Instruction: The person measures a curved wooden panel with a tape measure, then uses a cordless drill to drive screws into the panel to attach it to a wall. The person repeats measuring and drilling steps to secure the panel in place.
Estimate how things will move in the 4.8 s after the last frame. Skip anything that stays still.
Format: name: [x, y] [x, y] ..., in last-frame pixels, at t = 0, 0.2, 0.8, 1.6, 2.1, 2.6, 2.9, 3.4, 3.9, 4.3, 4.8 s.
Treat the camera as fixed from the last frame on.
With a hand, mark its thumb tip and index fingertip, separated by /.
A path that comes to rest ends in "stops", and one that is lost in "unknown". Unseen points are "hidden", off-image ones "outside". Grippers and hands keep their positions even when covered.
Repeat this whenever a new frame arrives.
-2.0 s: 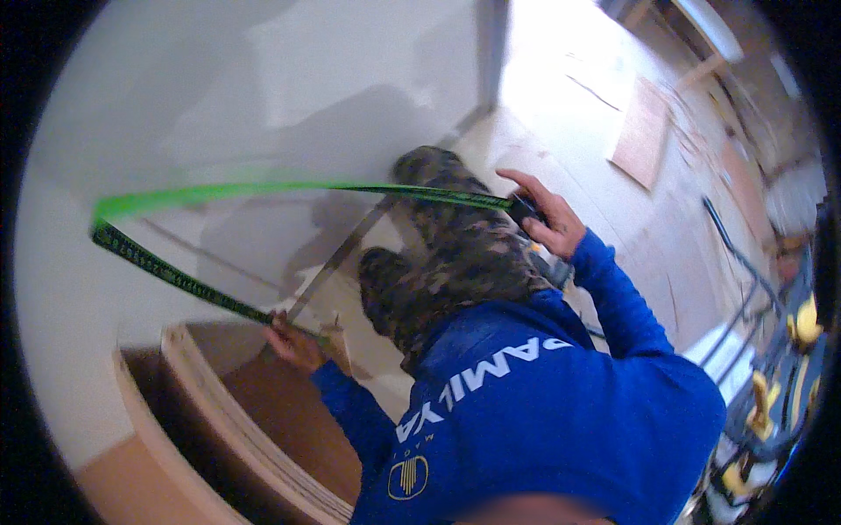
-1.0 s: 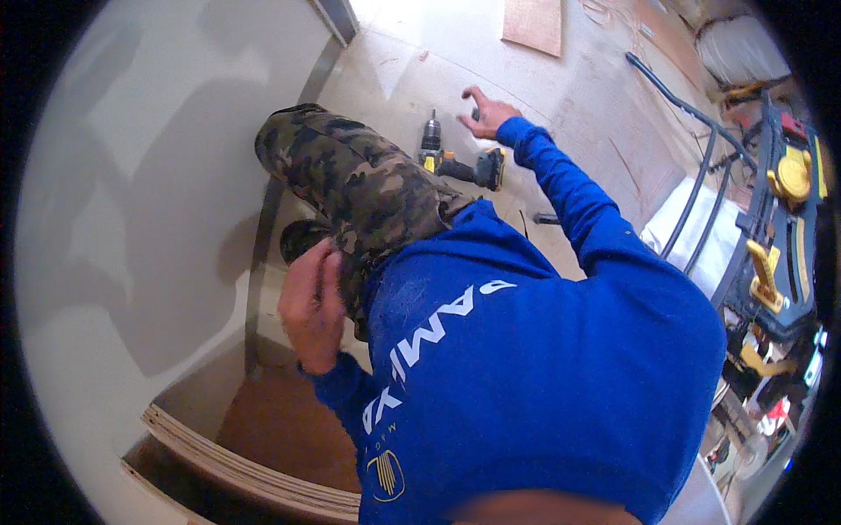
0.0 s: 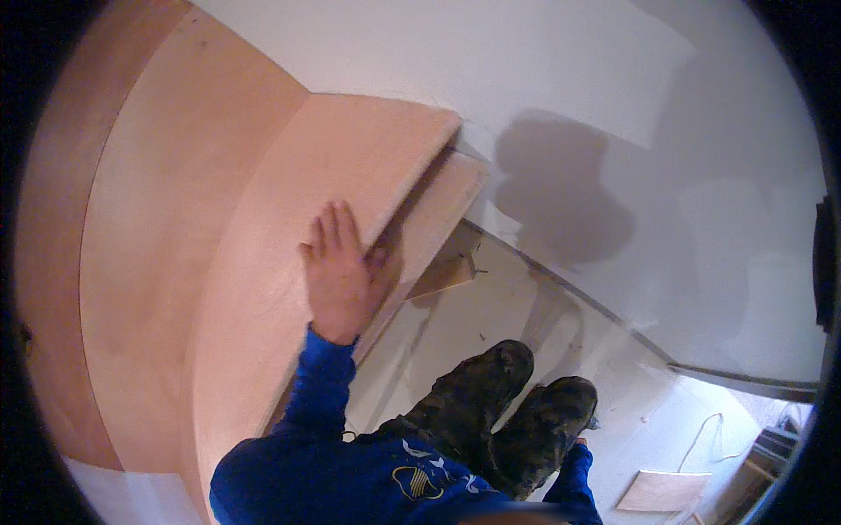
black tape measure with green blade: hidden hidden hidden hidden hidden hidden hidden hidden [275, 101] [241, 223] [231, 259]
gray and yellow cordless drill: [586, 442] [588, 440] [545, 475] [387, 253] [261, 143] [262, 184] [268, 190] [274, 188] stops
left hand: [370, 255]/[339, 207] [412, 239]/[360, 191] [337, 194]/[322, 181] [336, 167]/[321, 160] [324, 168]/[319, 168] [282, 409]/[292, 412] [269, 393]/[280, 390] [249, 393]/[257, 393] [262, 440]/[277, 436] [261, 457]/[280, 444] [304, 461]/[331, 459]
right hand: [558, 445]/[565, 444] [573, 453]/[581, 452] [552, 501]/[568, 496] [417, 391]/[467, 371] [335, 189]/[363, 182] [331, 176]/[332, 168] [336, 169]/[326, 160] [357, 95]/[351, 91] [302, 111]/[291, 108] [260, 231]/[254, 225] [256, 232]/[245, 218]

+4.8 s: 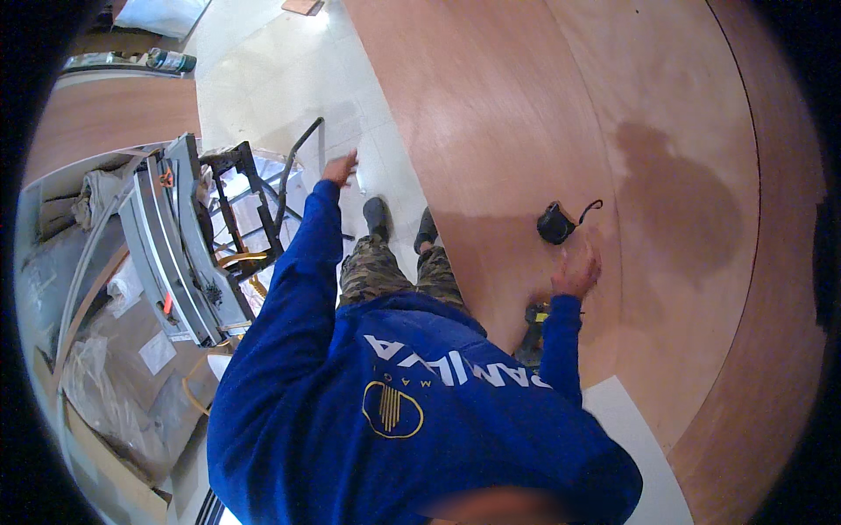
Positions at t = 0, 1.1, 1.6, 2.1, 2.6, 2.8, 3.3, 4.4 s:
gray and yellow cordless drill: [534, 331] [453, 212] [327, 179] [313, 205] [368, 194] [421, 158] [454, 112] [411, 102]
small black screw: hidden hidden hidden [219, 320] hidden hidden hidden [269, 206]
left hand: [353, 151]/[356, 160] [224, 254]/[225, 252] [239, 304]/[238, 306] [222, 305]/[223, 308] [254, 216]/[253, 194] [260, 198]/[266, 180] [265, 205]/[264, 188] [274, 217]/[274, 204]
right hand: [559, 254]/[585, 244] [472, 240]/[468, 221] [374, 187]/[377, 172] [351, 217]/[360, 198] [395, 197]/[407, 174] [436, 162]/[449, 153] [467, 127]/[476, 133] [438, 127]/[449, 103]

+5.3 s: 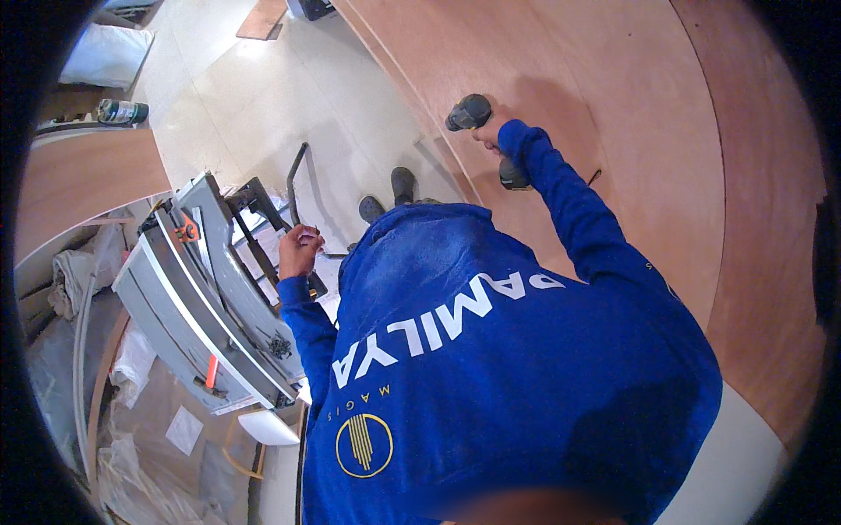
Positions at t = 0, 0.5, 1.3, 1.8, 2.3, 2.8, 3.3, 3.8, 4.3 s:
gray and yellow cordless drill: [473, 115] [477, 115] [479, 118] [474, 120] [471, 126] [476, 128] stops
left hand: [319, 239]/[317, 235] [317, 240]/[314, 238] [318, 237]/[316, 237] [328, 229]/[327, 223] [331, 228]/[334, 223] [349, 218]/[350, 212] [348, 222]/[348, 215] [351, 218]/[351, 213] [352, 211]/[353, 205]
right hand: [476, 134]/[474, 110] [477, 135]/[477, 122] [476, 136]/[483, 135] [477, 132]/[475, 106] [474, 144]/[474, 119] [465, 141]/[475, 134] [468, 141]/[472, 148] [467, 144]/[473, 152] [467, 141]/[473, 142]

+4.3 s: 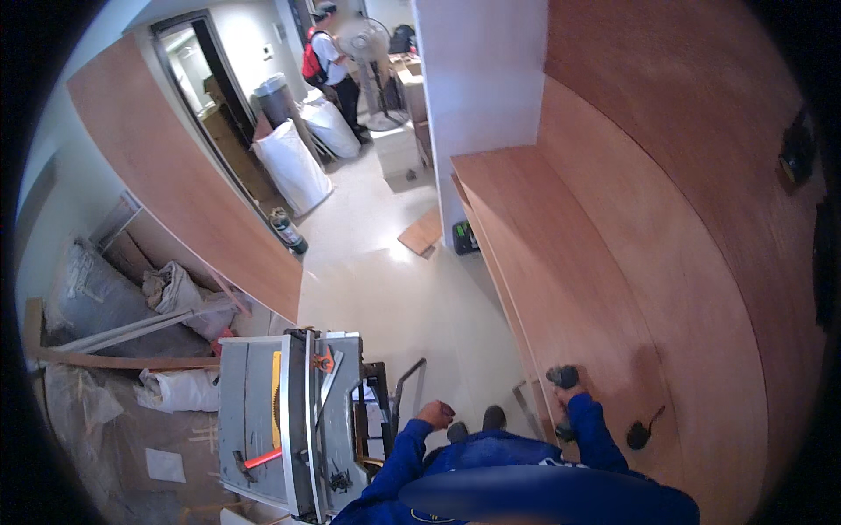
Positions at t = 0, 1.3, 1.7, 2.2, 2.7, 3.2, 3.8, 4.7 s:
gray and yellow cordless drill: [564, 379] [550, 394] [554, 392] [560, 391] [566, 417] [574, 413] [600, 395] [598, 380]
small black screw: hidden hidden [453, 414] [459, 409] [524, 367] [543, 372] [574, 350] [604, 352]
left hand: [450, 419]/[451, 416] [456, 414]/[455, 410] [455, 418]/[452, 417] [462, 409]/[462, 411] [518, 364]/[523, 368] [540, 361]/[543, 366] [565, 346]/[567, 351] [537, 308]/[538, 312]
right hand: [555, 386]/[559, 388] [541, 403]/[550, 392] [537, 399]/[552, 390] [552, 400]/[556, 397] [548, 429]/[551, 419] [558, 421]/[560, 413] [584, 400]/[586, 397] [586, 385]/[600, 381]

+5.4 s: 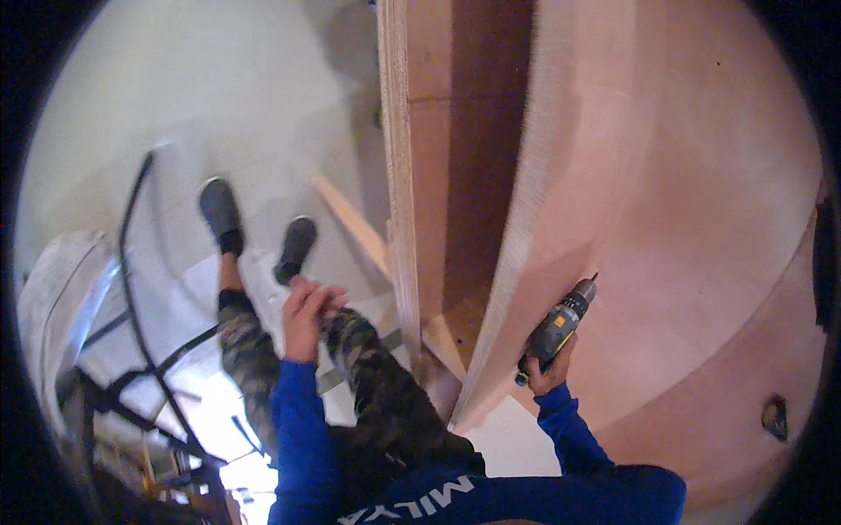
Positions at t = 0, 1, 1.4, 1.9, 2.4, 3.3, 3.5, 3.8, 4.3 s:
gray and yellow cordless drill: [555, 331] [544, 327] [540, 326] [513, 296] [577, 351] [597, 317] [595, 314] [594, 313] [580, 311]
small black screw: [595, 276] [585, 277] [582, 277] [560, 243] [603, 319] [606, 245] [606, 233] [596, 234] hidden
left hand: [318, 288]/[325, 291] [266, 292]/[270, 295] [260, 277]/[261, 283] [232, 346]/[227, 345] [553, 356]/[536, 345] [588, 218]/[584, 228] [593, 217]/[588, 225] [578, 213]/[574, 223] [557, 227]/[551, 234]
right hand: [532, 355]/[564, 325] [565, 356]/[559, 346] [517, 344]/[543, 321] [494, 313]/[540, 289] [573, 368]/[563, 355] [594, 322]/[594, 311] [592, 315]/[591, 306] [591, 316]/[591, 305] [577, 318]/[576, 307]

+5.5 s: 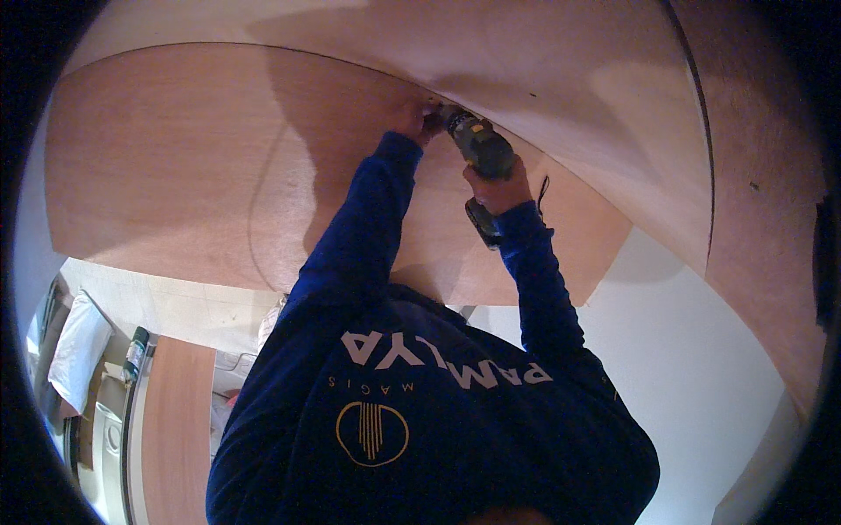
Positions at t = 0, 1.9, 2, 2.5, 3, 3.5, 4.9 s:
gray and yellow cordless drill: [484, 148] [496, 133] [497, 133] [502, 127] [503, 127] [500, 125] [424, 232]
small black screw: [432, 110] [434, 103] [435, 104] [442, 93] [444, 95] [442, 92] [437, 88]
left hand: [428, 98]/[443, 101] [420, 119]/[426, 128] [420, 119]/[427, 128] [428, 108]/[436, 119] [430, 110]/[439, 120] [431, 110]/[440, 117] [337, 266]/[336, 260]
right hand: [464, 169]/[470, 157] [482, 148]/[483, 139] [483, 150]/[484, 139] [488, 150]/[488, 126] [489, 149]/[490, 128] [487, 150]/[495, 127] [429, 251]/[428, 219]

